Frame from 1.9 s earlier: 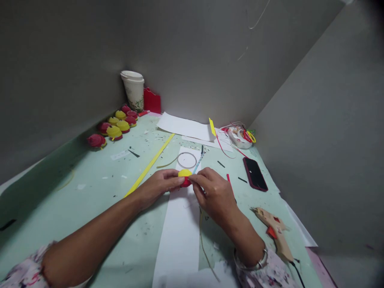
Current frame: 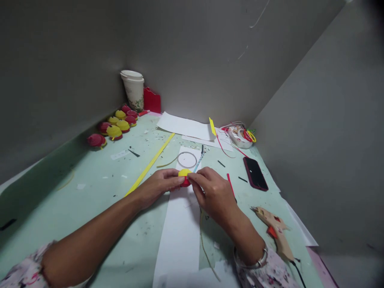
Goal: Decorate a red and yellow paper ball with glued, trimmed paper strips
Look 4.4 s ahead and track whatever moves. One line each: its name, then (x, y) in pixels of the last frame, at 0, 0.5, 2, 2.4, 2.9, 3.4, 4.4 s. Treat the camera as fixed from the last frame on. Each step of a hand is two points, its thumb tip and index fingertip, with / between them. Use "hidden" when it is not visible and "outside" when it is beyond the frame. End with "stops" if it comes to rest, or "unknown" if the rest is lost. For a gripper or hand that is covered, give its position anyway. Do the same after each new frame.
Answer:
right hand: (194, 181)/(187, 177) (195, 182)/(187, 179) (193, 181)/(188, 180) (194, 181)/(188, 180) (193, 181)/(188, 180) (193, 181)/(188, 181) (206, 185)/(200, 180)

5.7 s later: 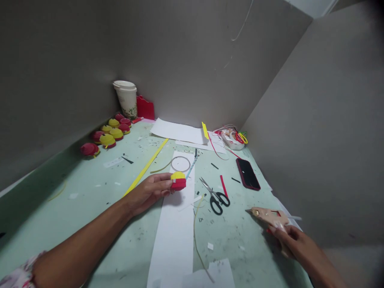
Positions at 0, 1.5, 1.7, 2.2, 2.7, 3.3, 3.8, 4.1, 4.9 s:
red and yellow paper ball: (178, 181) (193, 199) stops
beige hot glue gun: (273, 219) (234, 216) stops
small white paper piece: (174, 181) (190, 199) stops
left hand: (175, 183)/(181, 181) (190, 200)/(195, 196) stops
right hand: (275, 223)/(282, 242) (223, 230)/(212, 210) (223, 229)/(211, 208) (223, 231)/(211, 210) (222, 231)/(210, 207) (221, 231)/(210, 207) (222, 232)/(210, 208) stops

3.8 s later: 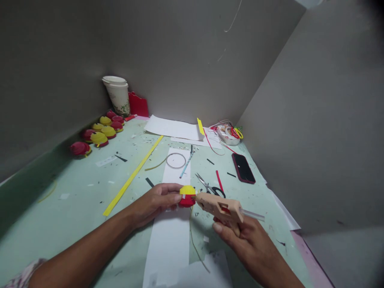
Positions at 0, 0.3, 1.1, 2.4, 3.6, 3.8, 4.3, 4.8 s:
red and yellow paper ball: (187, 196) (188, 196) (188, 196) (177, 179) (170, 173) (171, 173) (174, 177) (178, 182)
beige hot glue gun: (224, 210) (224, 210) (225, 210) (262, 208) (255, 211) stops
small white paper piece: (184, 196) (184, 196) (184, 196) (172, 179) (166, 171) (166, 172) (171, 176) (175, 183)
left hand: (184, 198)/(191, 193) (184, 197)/(190, 193) (184, 198)/(190, 193) (173, 183)/(179, 177) (167, 173)/(171, 173) (167, 173)/(170, 173) (171, 177)/(178, 176) (174, 183)/(180, 179)
right hand: (215, 225)/(203, 203) (215, 224)/(203, 205) (215, 225)/(204, 205) (255, 211)/(258, 228) (184, 193)/(180, 196) (185, 193)/(180, 196) (193, 179)/(190, 180) (189, 182)/(185, 183)

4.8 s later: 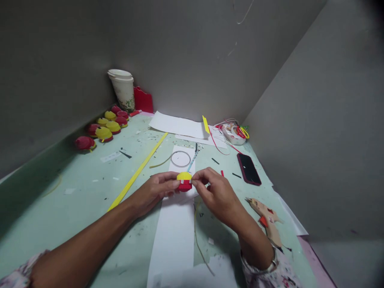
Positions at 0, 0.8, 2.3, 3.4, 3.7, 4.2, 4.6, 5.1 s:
left hand: (181, 182)/(186, 178) (182, 184)/(187, 178) (183, 185)/(187, 179) (181, 182)/(185, 178) (178, 177)/(181, 171) (179, 180)/(182, 175) (180, 181)/(185, 175) (175, 178)/(181, 172)
right hand: (196, 182)/(192, 183) (195, 183)/(191, 184) (194, 186)/(191, 185) (200, 186)/(196, 180) (199, 208)/(191, 203) (187, 204)/(180, 187) (195, 199)/(190, 183) (224, 201)/(218, 189)

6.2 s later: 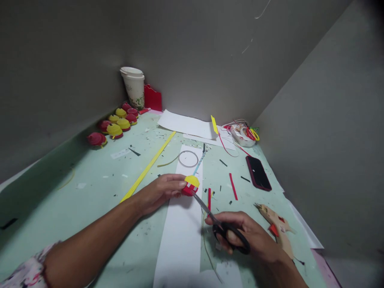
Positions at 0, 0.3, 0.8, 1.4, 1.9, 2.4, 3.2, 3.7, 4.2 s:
right hand: (227, 237)/(206, 225) (226, 235)/(205, 223) (227, 234)/(204, 222) (228, 232)/(205, 225) stops

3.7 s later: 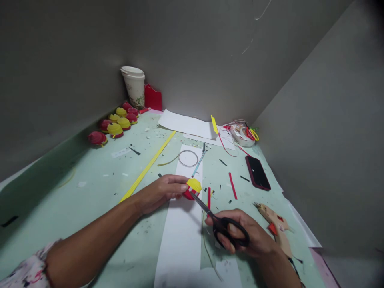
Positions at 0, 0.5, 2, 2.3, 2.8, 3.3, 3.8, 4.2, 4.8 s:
black-handled scissors: (217, 221) (217, 221) (217, 221) (217, 221) (216, 222) (216, 221) (219, 236) (219, 225) (217, 222)
right hand: (229, 227)/(204, 225) (228, 228)/(205, 226) (229, 229)/(205, 225) (229, 229)/(205, 225) (228, 229)/(206, 226) (227, 229)/(205, 224) (225, 250)/(204, 236) (229, 237)/(208, 226) (227, 231)/(205, 226)

